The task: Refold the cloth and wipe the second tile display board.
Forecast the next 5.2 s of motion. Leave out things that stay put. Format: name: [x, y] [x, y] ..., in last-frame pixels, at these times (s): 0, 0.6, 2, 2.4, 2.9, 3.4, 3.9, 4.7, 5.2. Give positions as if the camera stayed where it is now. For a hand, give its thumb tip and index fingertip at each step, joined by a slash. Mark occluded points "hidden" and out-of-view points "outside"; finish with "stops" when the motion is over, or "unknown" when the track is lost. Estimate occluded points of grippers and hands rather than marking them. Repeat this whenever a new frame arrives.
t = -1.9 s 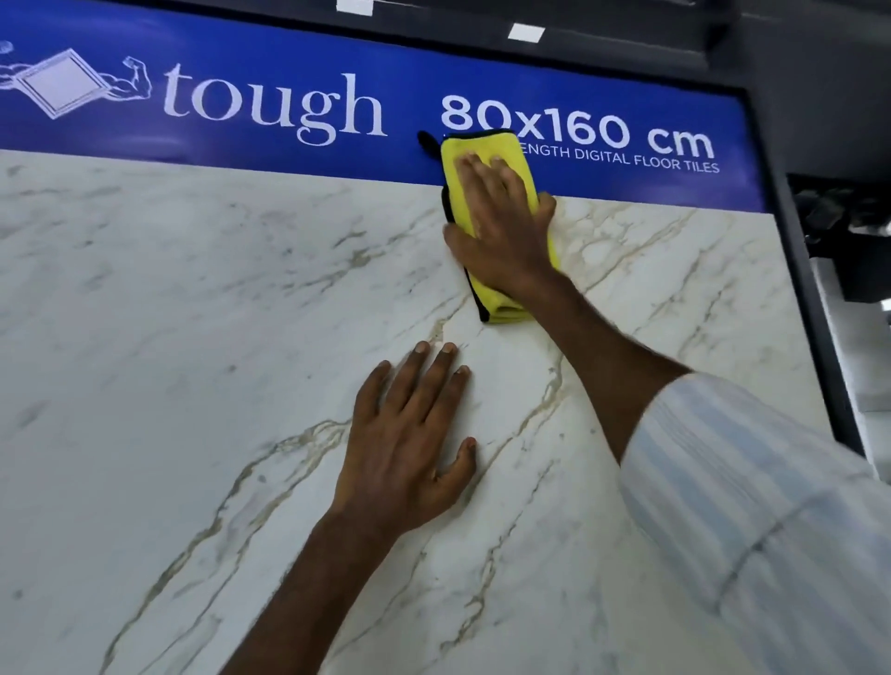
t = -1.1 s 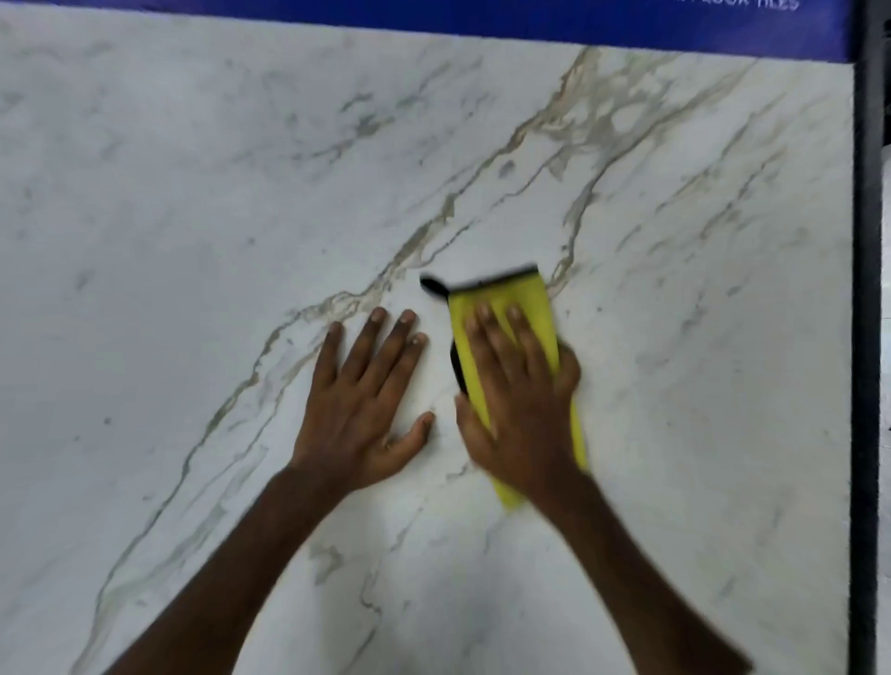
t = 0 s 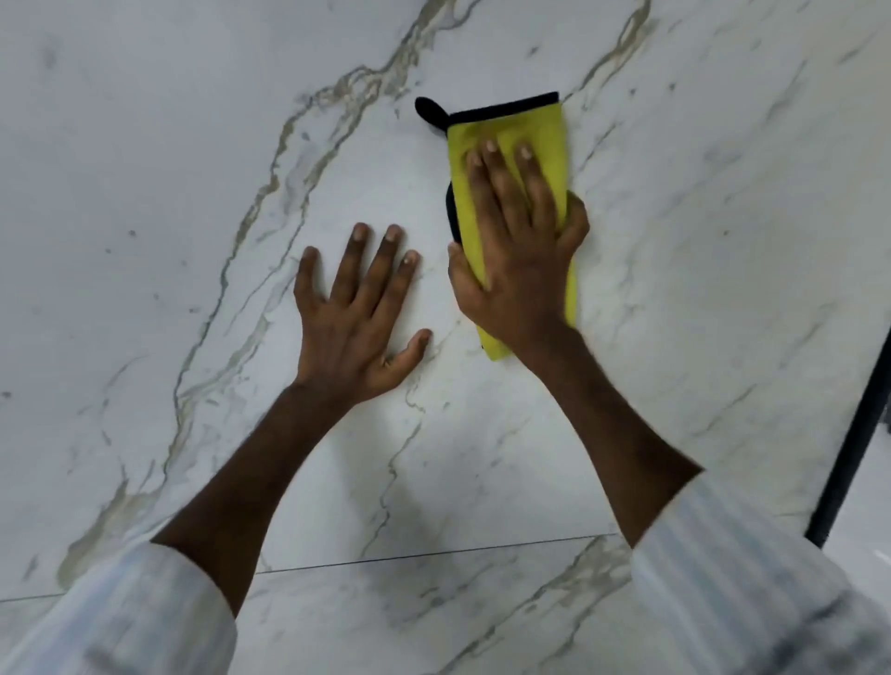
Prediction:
yellow cloth with black trim: [512, 223] [479, 330] [357, 179] [363, 304] [264, 33] outside outside [178, 191] [178, 214]
left hand: [420, 318]/[396, 245] [346, 390]/[322, 327] [210, 215]/[172, 129] [218, 228]/[184, 150] [76, 90]/outside [81, 99]/outside [76, 136]/[23, 26] [107, 323]/[70, 245] [106, 318]/[66, 242]
right hand: [459, 237]/[485, 156] [431, 336]/[455, 271] [296, 195]/[316, 94] [318, 306]/[322, 227] [199, 49]/outside outside outside [146, 224]/[133, 126] [125, 223]/[127, 131]

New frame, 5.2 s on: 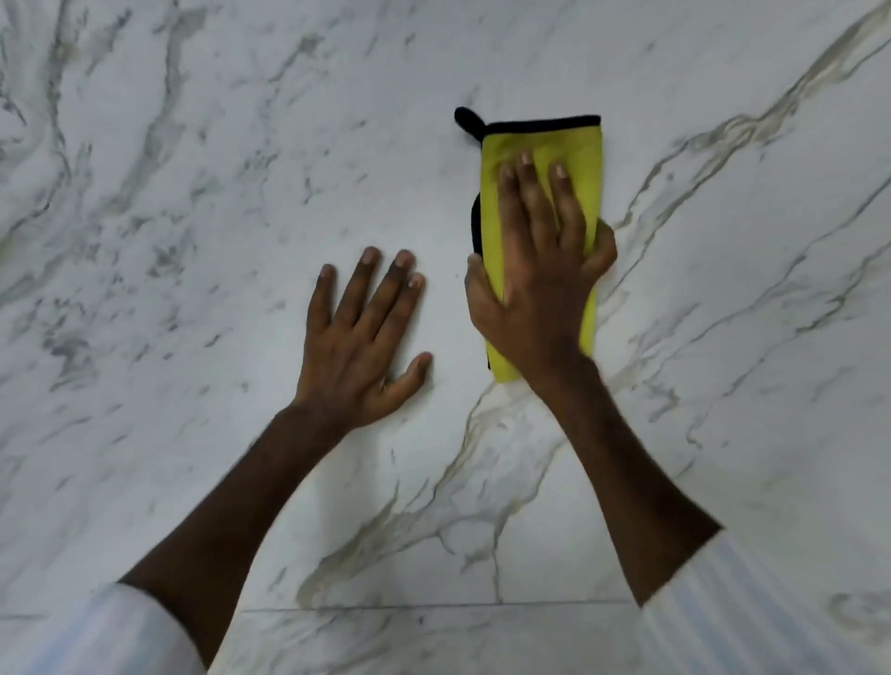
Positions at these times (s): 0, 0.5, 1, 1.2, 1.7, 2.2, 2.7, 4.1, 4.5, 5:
yellow cloth with black trim: [540, 246] [487, 436] [472, 556] [458, 440] [395, 517] [381, 596] [359, 354] outside outside [191, 87]
left hand: [422, 340]/[404, 267] [384, 453]/[374, 389] [383, 452]/[371, 390] [382, 454]/[372, 390] [265, 436]/[246, 373] [266, 437]/[248, 374] [242, 406]/[224, 333] [161, 198]/[122, 107] [166, 204]/[132, 114] [107, 189]/[65, 98]
right hand: [478, 252]/[519, 169] [443, 433]/[457, 375] [430, 554]/[446, 506] [408, 442]/[438, 388] [357, 525]/[352, 454] [350, 595]/[351, 547] [314, 367]/[334, 304] [209, 1]/outside outside [129, 92]/outside

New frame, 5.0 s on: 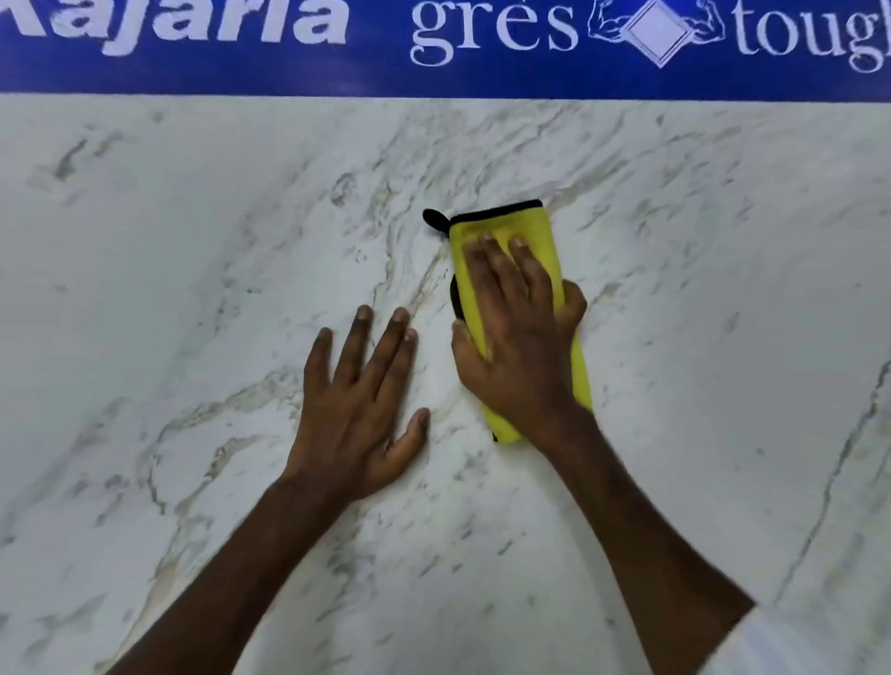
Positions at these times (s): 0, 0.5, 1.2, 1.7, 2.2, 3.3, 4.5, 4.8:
yellow cloth with black trim: [519, 320] [496, 160] [484, 386] outside outside [374, 644] [284, 452] [326, 541]
left hand: [421, 399]/[400, 328] [419, 399]/[399, 327] [371, 536]/[354, 454] [372, 550]/[353, 472] outside/[301, 614] outside/[234, 600] [210, 517]/[195, 440] [207, 496]/[199, 422]
right hand: [462, 324]/[480, 251] [445, 170]/[465, 102] [432, 391]/[461, 322] [415, 656]/[442, 579] outside [313, 667]/[359, 597] [227, 431]/[195, 414] [272, 548]/[308, 477]

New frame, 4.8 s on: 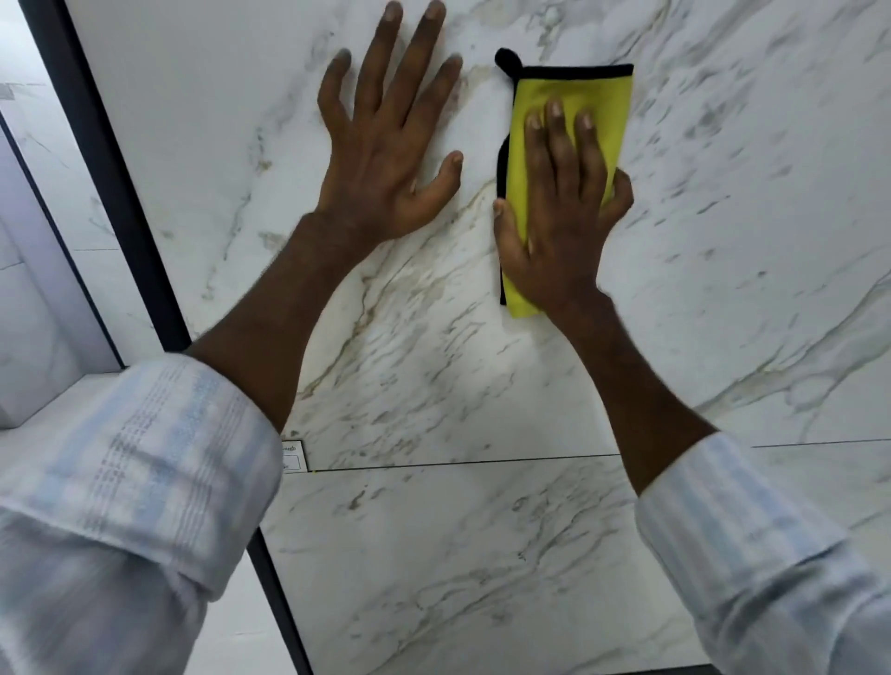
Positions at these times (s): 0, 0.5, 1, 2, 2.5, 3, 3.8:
yellow cloth with black trim: [562, 187] outside outside outside outside [405, 191] [397, 436]
left hand: [450, 134]/[433, 45] [469, 50]/outside outside [325, 28]/outside [315, 73]/outside [314, 226]/[285, 146] [303, 345]/[276, 281]
right hand: [505, 194]/[546, 123] outside outside outside outside [351, 198]/[384, 132] [359, 437]/[372, 398]

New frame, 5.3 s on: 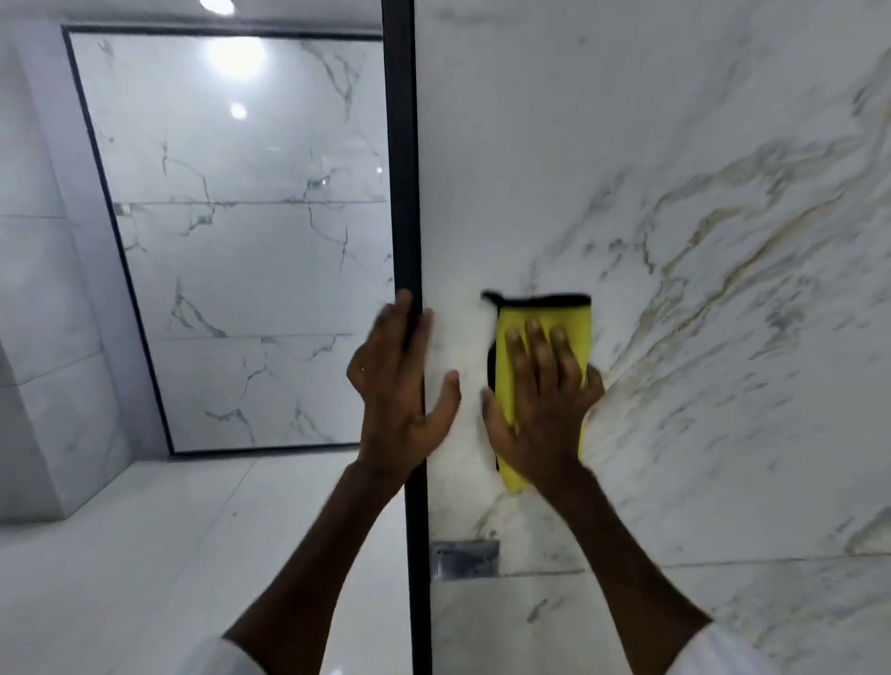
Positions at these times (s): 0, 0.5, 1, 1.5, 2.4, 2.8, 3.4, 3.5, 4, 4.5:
yellow cloth with black trim: [540, 388] [543, 180] [543, 39] [547, 10] outside [483, 262] [476, 388] [475, 412] [573, 451] [508, 492]
left hand: [447, 350]/[415, 292] [408, 218]/[387, 200] [425, 235]/[380, 193] [424, 245]/[380, 188] [425, 243]/[387, 192] [413, 345]/[392, 300] [412, 358]/[395, 337] [411, 361]/[395, 341] [419, 400]/[395, 372] [409, 467]/[402, 440]
right hand: [489, 370]/[517, 311] [485, 179]/[514, 94] [484, 18]/outside [482, 7]/outside [416, 0]/outside [433, 261]/[442, 186] [433, 389]/[449, 334] [432, 413]/[451, 360] [521, 461]/[558, 418] [464, 493]/[483, 440]

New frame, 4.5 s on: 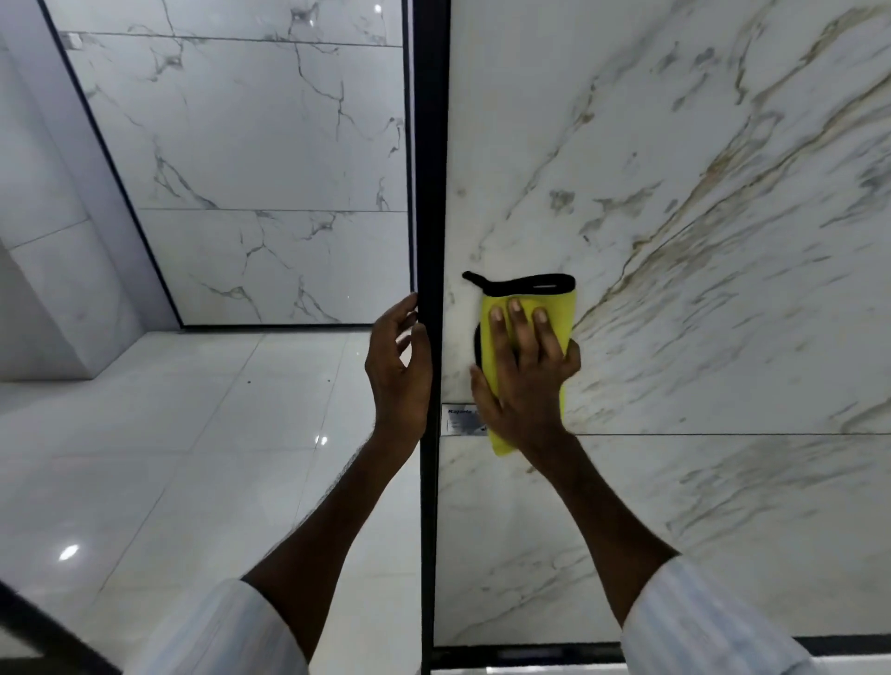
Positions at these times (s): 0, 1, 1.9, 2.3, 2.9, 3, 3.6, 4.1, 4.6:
yellow cloth with black trim: [525, 359] [520, 493] [475, 498] [475, 529] [471, 581] [463, 609] [475, 624] [502, 631] [520, 552]
left hand: [423, 330]/[416, 303] [418, 476]/[415, 462] [423, 500]/[415, 482] [426, 517]/[415, 500] [431, 547]/[414, 528] [433, 548]/[414, 529] [467, 568]/[467, 547] [467, 568]/[466, 548] [485, 508]/[472, 483]
right hand: [478, 360]/[502, 306] [484, 486]/[505, 459] [446, 504]/[460, 482] [450, 527]/[459, 506] [444, 583]/[454, 568] [440, 603]/[446, 588] [456, 623]/[456, 604] [478, 616]/[488, 598] [493, 537]/[511, 521]

